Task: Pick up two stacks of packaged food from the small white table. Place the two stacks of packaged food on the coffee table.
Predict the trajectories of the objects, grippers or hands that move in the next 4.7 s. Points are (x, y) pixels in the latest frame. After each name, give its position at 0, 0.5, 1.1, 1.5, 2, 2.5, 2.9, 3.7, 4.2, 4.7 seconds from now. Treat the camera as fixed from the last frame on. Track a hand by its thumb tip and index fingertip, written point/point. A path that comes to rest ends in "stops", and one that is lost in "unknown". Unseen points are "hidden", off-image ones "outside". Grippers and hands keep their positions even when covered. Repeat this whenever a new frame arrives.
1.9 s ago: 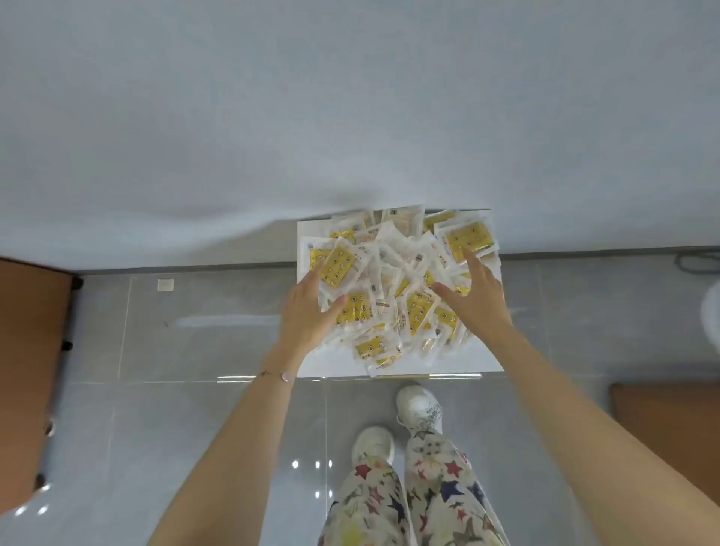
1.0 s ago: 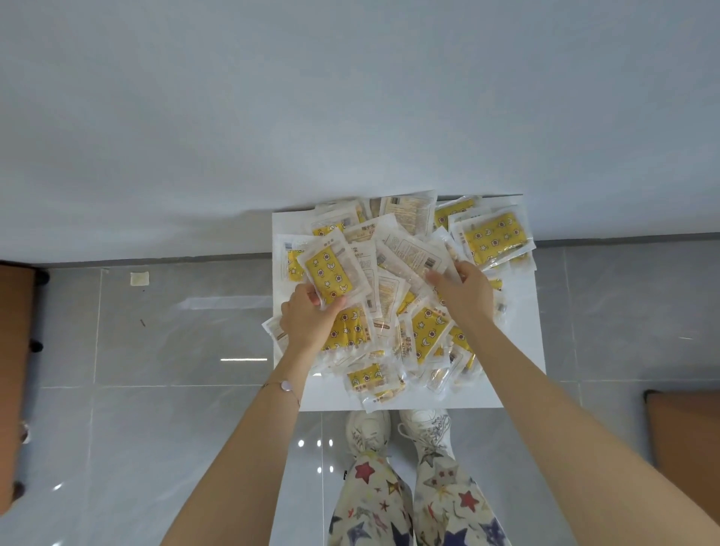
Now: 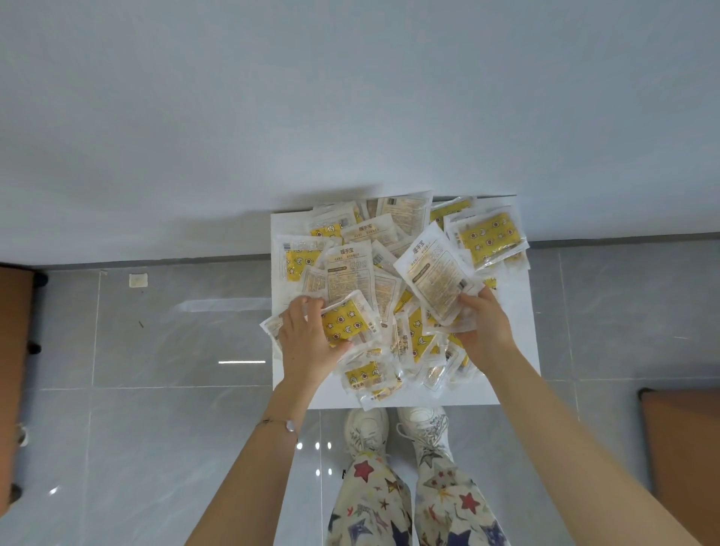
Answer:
stack of yellow-front snack packets: (347, 321) (348, 327) (314, 333) (158, 418) outside outside outside outside outside outside
stack of white-label snack packets: (436, 274) (423, 273) (424, 286) (287, 342) outside outside outside outside outside outside
left hand: (352, 339)/(320, 305) (343, 338)/(334, 334) (313, 333)/(294, 319) (150, 435)/(111, 421) outside outside outside outside outside outside
right hand: (457, 299)/(455, 278) (427, 270)/(451, 261) (427, 289)/(448, 268) (293, 338)/(336, 272) outside unknown

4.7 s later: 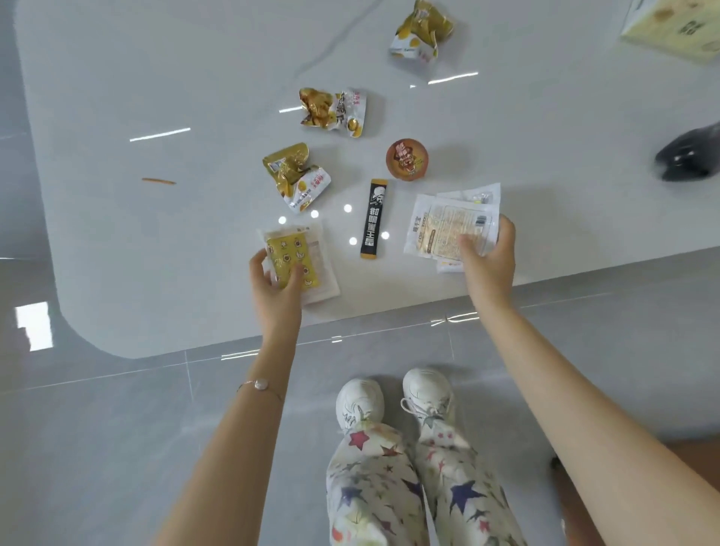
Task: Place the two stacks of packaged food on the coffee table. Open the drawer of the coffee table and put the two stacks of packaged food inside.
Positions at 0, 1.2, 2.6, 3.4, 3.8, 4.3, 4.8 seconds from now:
stack of yellow-front snack packets: (298, 262) (298, 269) (298, 269) (306, 296) (336, 359) (328, 349) (274, 458)
stack of white-label snack packets: (453, 227) (458, 231) (458, 231) (445, 286) (420, 343) (385, 335) (360, 427)
white drawer with wood-grain bottom: hidden (414, 294) (454, 357) stops
left hand: (298, 265)/(273, 250) (328, 373)/(314, 344) (303, 314)/(280, 288) (315, 314)/(298, 301) (329, 369)/(323, 350) (331, 360)/(310, 333) (277, 456)/(219, 386)
right hand: (464, 239)/(484, 218) (400, 329)/(412, 295) (443, 284)/(460, 257) (445, 289)/(463, 270) (417, 344)/(425, 330) (393, 343)/(405, 314) (371, 419)/(362, 328)

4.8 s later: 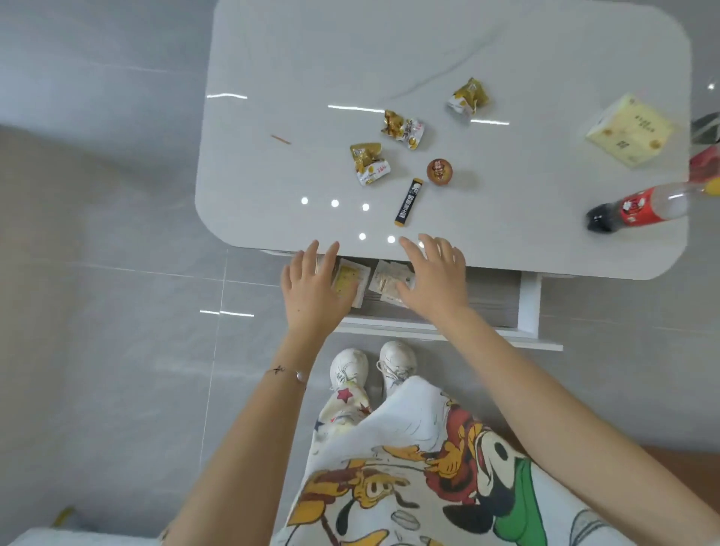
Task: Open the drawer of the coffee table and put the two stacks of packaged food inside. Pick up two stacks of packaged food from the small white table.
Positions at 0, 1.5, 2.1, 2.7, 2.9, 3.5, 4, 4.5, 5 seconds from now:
left hand: (354, 279)/(333, 243) outside outside outside outside outside outside outside outside
right hand: (397, 277)/(404, 236) outside outside outside outside outside outside outside outside

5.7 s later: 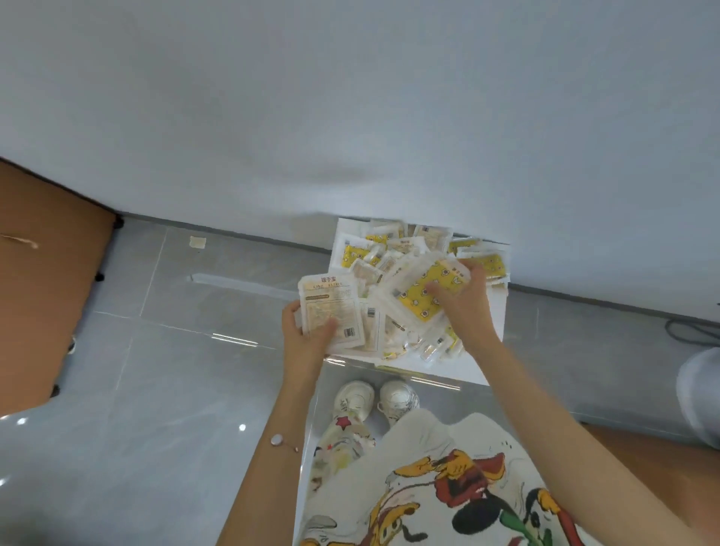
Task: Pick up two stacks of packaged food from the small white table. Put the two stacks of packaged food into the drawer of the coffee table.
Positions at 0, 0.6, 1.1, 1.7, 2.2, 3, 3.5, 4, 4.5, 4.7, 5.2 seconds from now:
stack of white-label snack packets: (334, 311) (33, 458) outside outside outside outside outside outside outside outside hidden
stack of yellow-front snack packets: (426, 292) (108, 379) outside outside outside outside outside outside outside outside hidden
left hand: (335, 321)/(312, 304) outside outside outside outside outside outside outside outside outside outside
right hand: (427, 280)/(457, 260) (74, 385)/(68, 337) outside outside outside outside outside outside outside outside outside

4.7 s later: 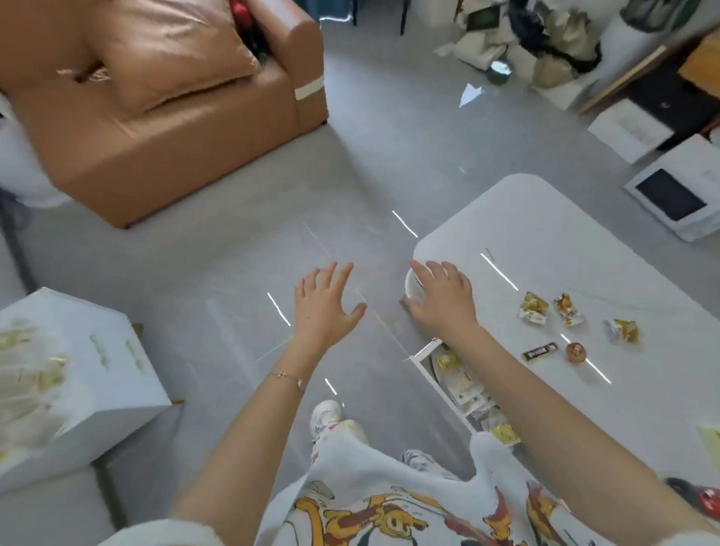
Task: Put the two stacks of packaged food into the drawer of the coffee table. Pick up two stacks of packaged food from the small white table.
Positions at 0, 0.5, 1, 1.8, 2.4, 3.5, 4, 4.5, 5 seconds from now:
stack of white-label snack packets: hidden hidden hidden hidden (10, 437) (36, 426) (47, 422) (35, 423) (5, 433)
left hand: (363, 300)/(348, 259) (166, 261)/(136, 233) (22, 260)/outside outside (16, 420)/(6, 459) (32, 426)/(22, 447) (37, 427)/(35, 443) (27, 425)/(18, 452) outside
right hand: (412, 297)/(415, 259) (209, 237)/(202, 202) (37, 206)/outside outside outside outside outside outside outside

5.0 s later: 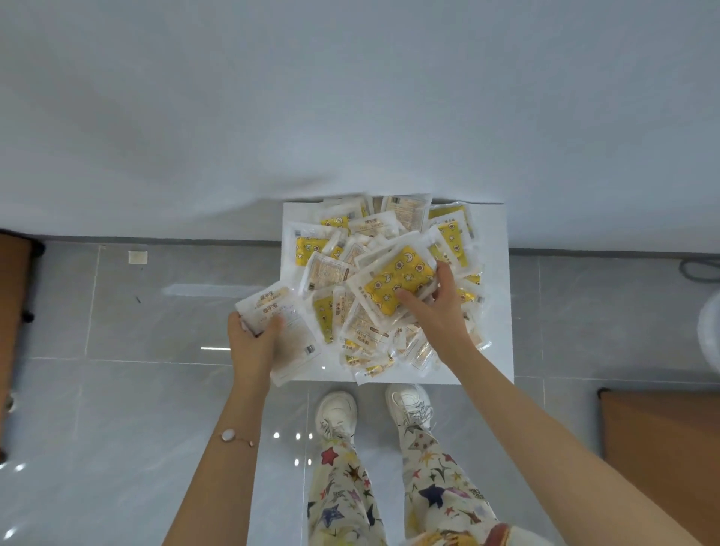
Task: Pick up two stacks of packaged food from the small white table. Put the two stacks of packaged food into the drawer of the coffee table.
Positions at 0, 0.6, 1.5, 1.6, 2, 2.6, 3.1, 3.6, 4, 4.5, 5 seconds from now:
stack of white-label snack packets: (280, 330) (78, 480) outside outside outside outside outside outside outside outside outside
stack of yellow-front snack packets: (397, 278) (85, 432) outside outside outside outside outside outside outside outside outside
left hand: (279, 316)/(257, 308) outside outside outside outside outside outside outside outside outside unknown
right hand: (395, 290)/(415, 266) (76, 460)/(90, 406) outside outside outside outside outside outside outside outside unknown

